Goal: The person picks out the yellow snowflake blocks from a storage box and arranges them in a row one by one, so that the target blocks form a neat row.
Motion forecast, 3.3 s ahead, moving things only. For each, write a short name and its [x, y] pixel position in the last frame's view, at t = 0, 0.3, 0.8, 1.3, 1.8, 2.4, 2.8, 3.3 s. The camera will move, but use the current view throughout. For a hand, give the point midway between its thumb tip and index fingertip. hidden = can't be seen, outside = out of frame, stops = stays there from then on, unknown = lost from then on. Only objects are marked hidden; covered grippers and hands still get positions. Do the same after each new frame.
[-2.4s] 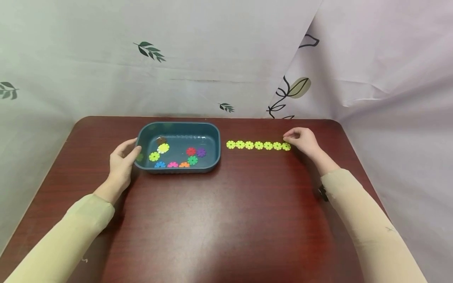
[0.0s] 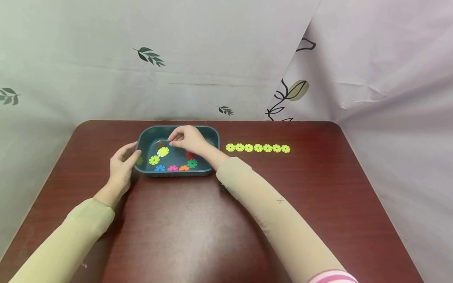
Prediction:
right hand: [164, 143] [159, 144] [158, 147] [158, 149] [157, 151] [158, 151] [157, 150] [159, 141]

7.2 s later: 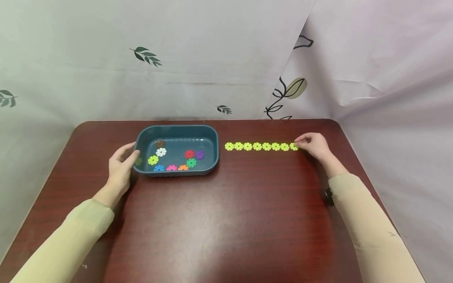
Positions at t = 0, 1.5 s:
right hand: [294, 144] [240, 130]

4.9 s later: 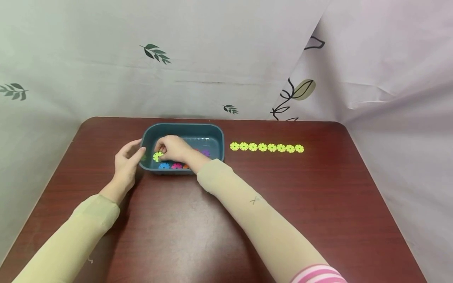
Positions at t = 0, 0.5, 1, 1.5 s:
yellow snowflake block: [158, 156] [160, 156] [163, 146] [179, 136]
right hand: [151, 156] [153, 153] [156, 143] [173, 133]

